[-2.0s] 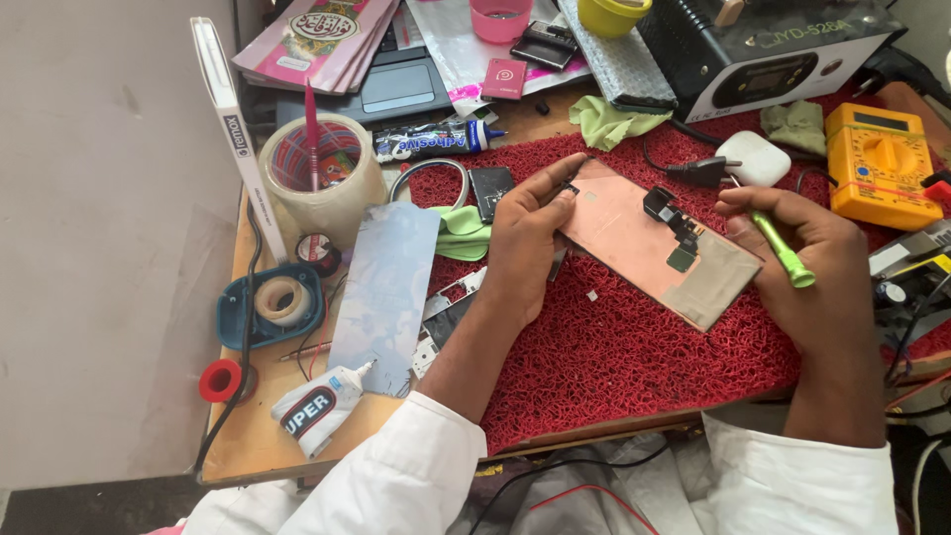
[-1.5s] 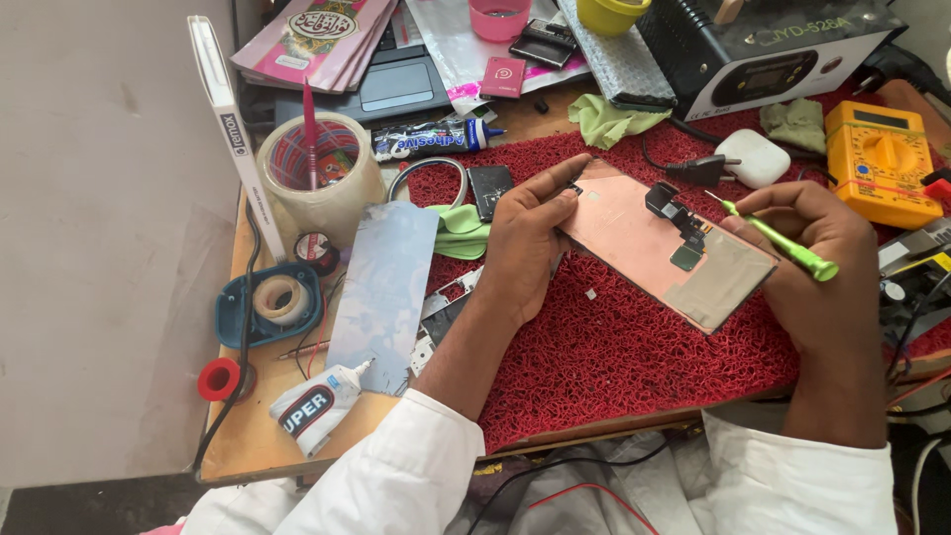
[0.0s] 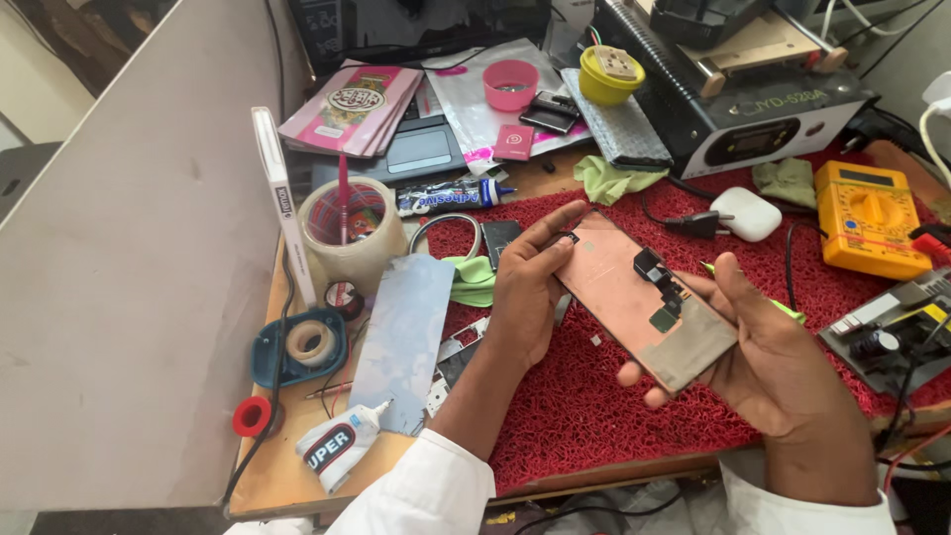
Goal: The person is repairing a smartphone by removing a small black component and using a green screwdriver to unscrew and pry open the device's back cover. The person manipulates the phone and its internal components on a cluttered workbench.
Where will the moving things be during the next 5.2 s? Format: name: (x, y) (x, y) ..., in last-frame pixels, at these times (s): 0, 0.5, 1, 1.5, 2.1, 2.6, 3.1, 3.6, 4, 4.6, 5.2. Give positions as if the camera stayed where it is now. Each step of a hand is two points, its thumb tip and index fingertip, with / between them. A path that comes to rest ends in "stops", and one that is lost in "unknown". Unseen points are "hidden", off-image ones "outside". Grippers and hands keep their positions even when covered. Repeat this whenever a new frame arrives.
copper-backed smartphone display panel: (642, 300) (644, 294) (646, 294) (645, 291) (647, 324) (650, 318) (667, 293) (649, 303) (643, 291) (652, 263) (638, 276)
left hand: (569, 241)/(583, 203) (565, 231)/(586, 207) (563, 232)/(584, 204) (562, 228)/(580, 195) (578, 241)/(606, 218) (598, 253)/(605, 223) (614, 260)/(613, 212) (596, 245)/(600, 232) (598, 244)/(598, 229) (581, 245)/(569, 210) (576, 244)/(563, 212)
right hand: (735, 258)/(636, 287) (724, 268)/(636, 291) (721, 272)/(637, 296) (719, 280)/(645, 300) (692, 304)/(607, 310) (704, 276)/(616, 301) (706, 294)/(654, 307) (684, 295)/(636, 305) (667, 309)/(634, 283) (625, 329)/(655, 239) (648, 304)/(664, 243)

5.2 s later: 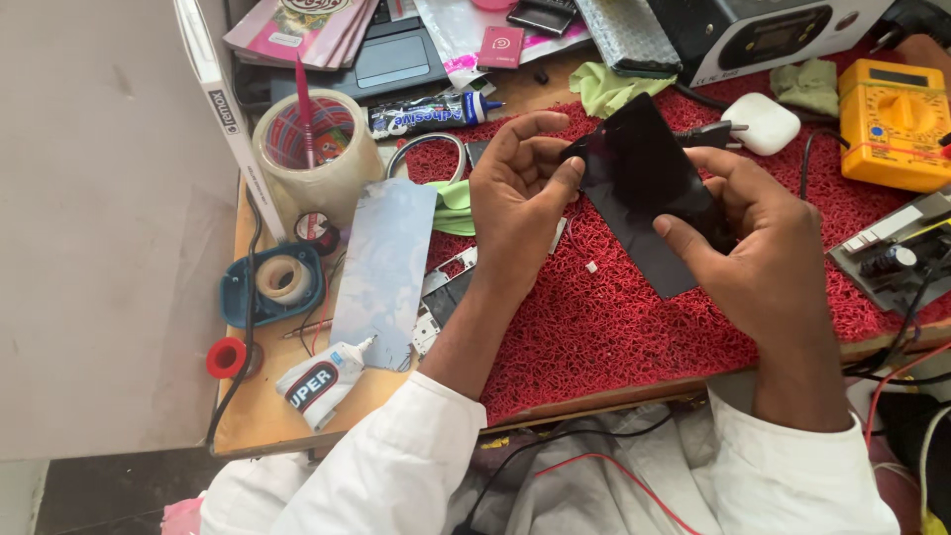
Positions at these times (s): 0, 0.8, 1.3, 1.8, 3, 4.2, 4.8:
copper-backed smartphone display panel: (649, 195) (646, 197) (639, 207) (632, 219) (588, 179) (632, 147) (666, 127)
left hand: (579, 161)/(565, 123) (578, 162)/(563, 125) (577, 161)/(564, 127) (600, 165)/(580, 128) (554, 140)/(542, 102) (584, 160)/(606, 131) (615, 211)/(624, 143)
right hand: (659, 226)/(681, 155) (657, 225)/(675, 162) (655, 236)/(655, 192) (637, 231)/(636, 192) (624, 250)/(659, 140) (677, 214)/(711, 124) (690, 201)/(722, 122)

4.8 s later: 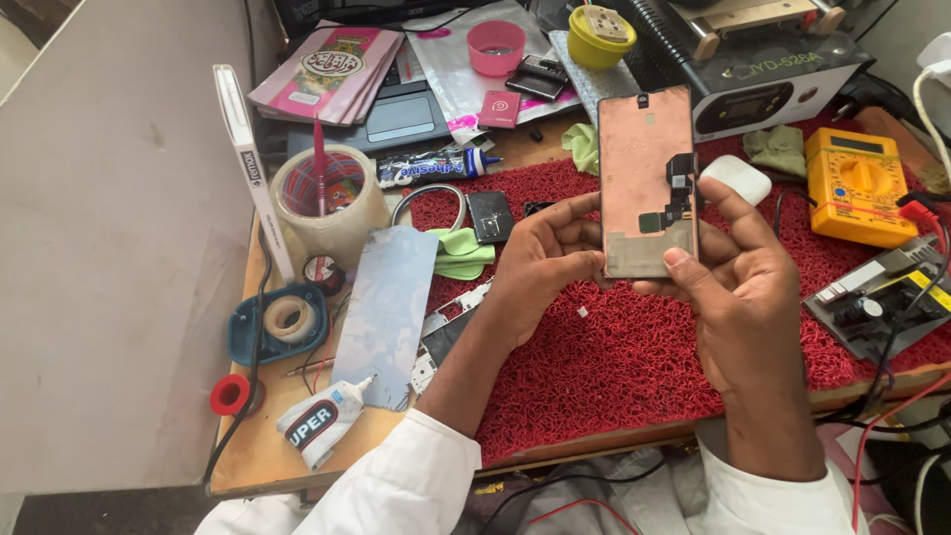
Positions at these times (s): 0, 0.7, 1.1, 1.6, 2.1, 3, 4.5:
copper-backed smartphone display panel: (648, 184) (631, 189) (567, 201) (548, 203) (547, 201) (537, 194) (536, 194)
green screwdriver: hidden hidden (735, 258) (690, 286) (679, 282) (640, 274) (614, 258)
left hand: (604, 258)/(611, 196) (599, 235)/(601, 200) (578, 223)/(585, 207) (564, 217)/(577, 207) (566, 216)/(577, 206) (562, 213)/(568, 204) (556, 209)/(564, 197)
right hand: (672, 250)/(697, 181) (652, 265)/(666, 195) (710, 260)/(718, 228) (685, 293)/(680, 260) (672, 289)/(666, 255) (639, 283)/(627, 243) (612, 272)/(600, 229)

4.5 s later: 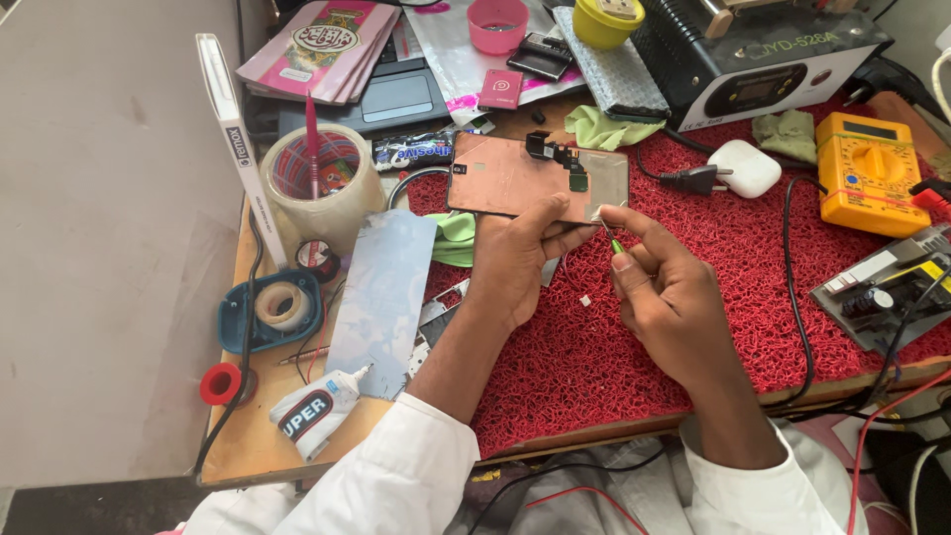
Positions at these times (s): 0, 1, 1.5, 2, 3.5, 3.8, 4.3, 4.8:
copper-backed smartphone display panel: (538, 180) (547, 192) (548, 196) (551, 196) (555, 188) (562, 188) (569, 189) (573, 192)
green screwdriver: (618, 248) (625, 265) (644, 280) (622, 266) (659, 254) (642, 257) (650, 248) (673, 235)
left hand: (558, 196)/(567, 184) (567, 211)/(580, 203) (570, 215)/(580, 204) (569, 216)/(580, 207) (585, 218)/(587, 225) (590, 225)/(591, 234) (599, 222)/(610, 222) (600, 223)/(610, 219)
right hand: (615, 262)/(604, 217) (632, 277)/(608, 240) (616, 283)/(600, 235) (618, 280)/(603, 238) (615, 249)/(626, 236) (609, 250)/(615, 237) (625, 237)/(630, 238) (644, 233)/(642, 242)

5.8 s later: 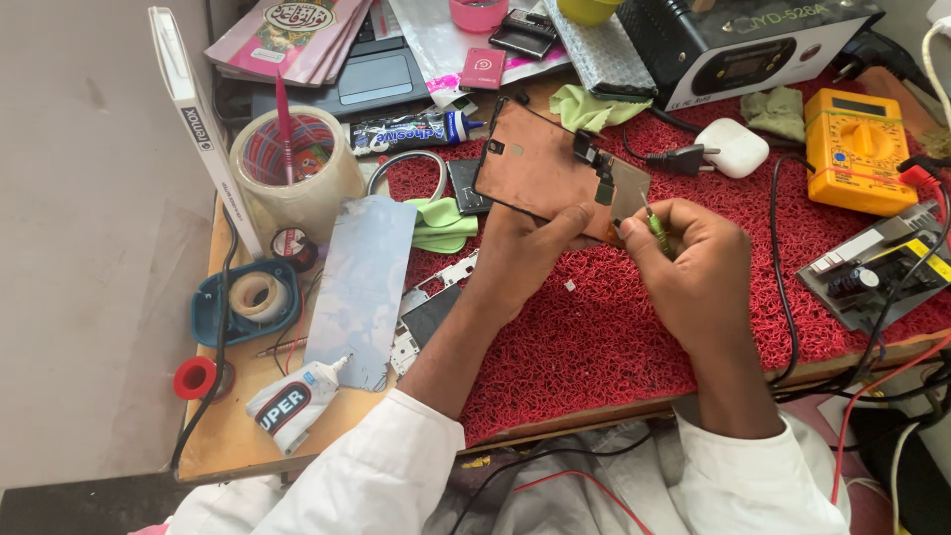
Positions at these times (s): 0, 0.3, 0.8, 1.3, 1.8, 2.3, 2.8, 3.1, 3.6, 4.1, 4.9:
copper-backed smartphone display panel: (559, 171) (556, 171) (556, 172) (565, 175) (574, 182) (565, 177) (562, 175) (587, 184) (591, 183) (570, 171) (567, 165)
green screwdriver: (657, 230) (674, 219) (696, 226) (653, 234) (653, 233) (667, 221) (672, 229) (670, 225) (676, 216) (704, 208) (662, 219)
left hand: (583, 208)/(591, 205) (581, 203)/(593, 195) (577, 201)/(586, 189) (590, 220)/(603, 214) (591, 231)/(600, 218) (579, 212)/(592, 218) (581, 217)/(581, 233) (593, 232)/(593, 234) (595, 234)/(597, 225) (591, 212)/(591, 237) (594, 215)/(593, 230)
right hand: (628, 223)/(627, 228) (640, 218)/(637, 228) (659, 213)/(657, 222) (611, 219)/(636, 213) (630, 231)/(634, 249) (639, 227)/(636, 244) (624, 220)/(652, 220) (632, 218)/(649, 220) (659, 211)/(666, 236) (676, 201)/(671, 215) (630, 226)/(622, 237)

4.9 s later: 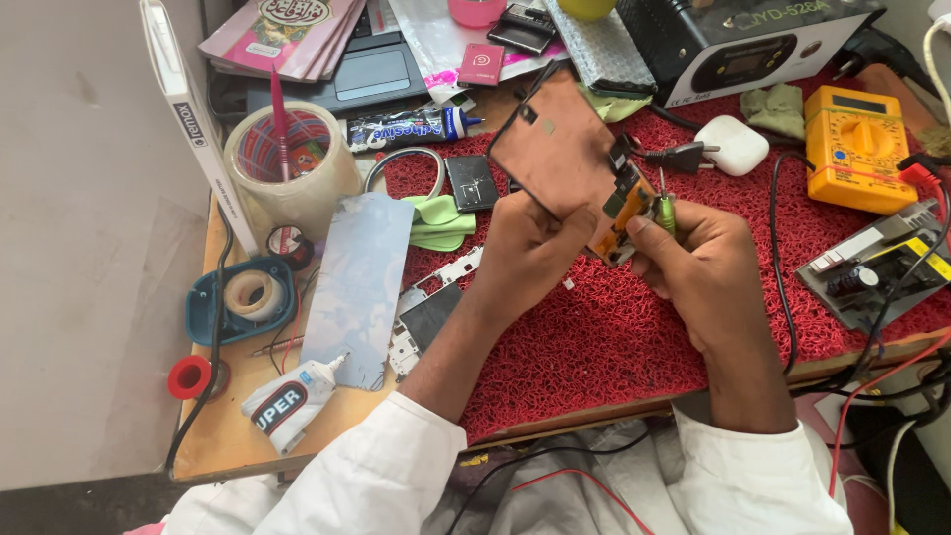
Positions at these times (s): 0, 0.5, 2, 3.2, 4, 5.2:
copper-backed smartphone display panel: (571, 160) (555, 155) (549, 149) (561, 156) (582, 172) (551, 150)
green screwdriver: (667, 215) (683, 215) (667, 227) (707, 223) (703, 224) (727, 224)
left hand: (597, 211)/(596, 227) (604, 199)/(612, 211) (594, 187)/(602, 193) (600, 211)/(608, 206) (617, 221)/(616, 200) (588, 194)/(597, 198)
right hand: (634, 222)/(626, 234) (648, 220)/(646, 235) (620, 228)/(624, 241) (648, 210)/(652, 213) (646, 214)/(650, 222) (667, 208)/(670, 222)

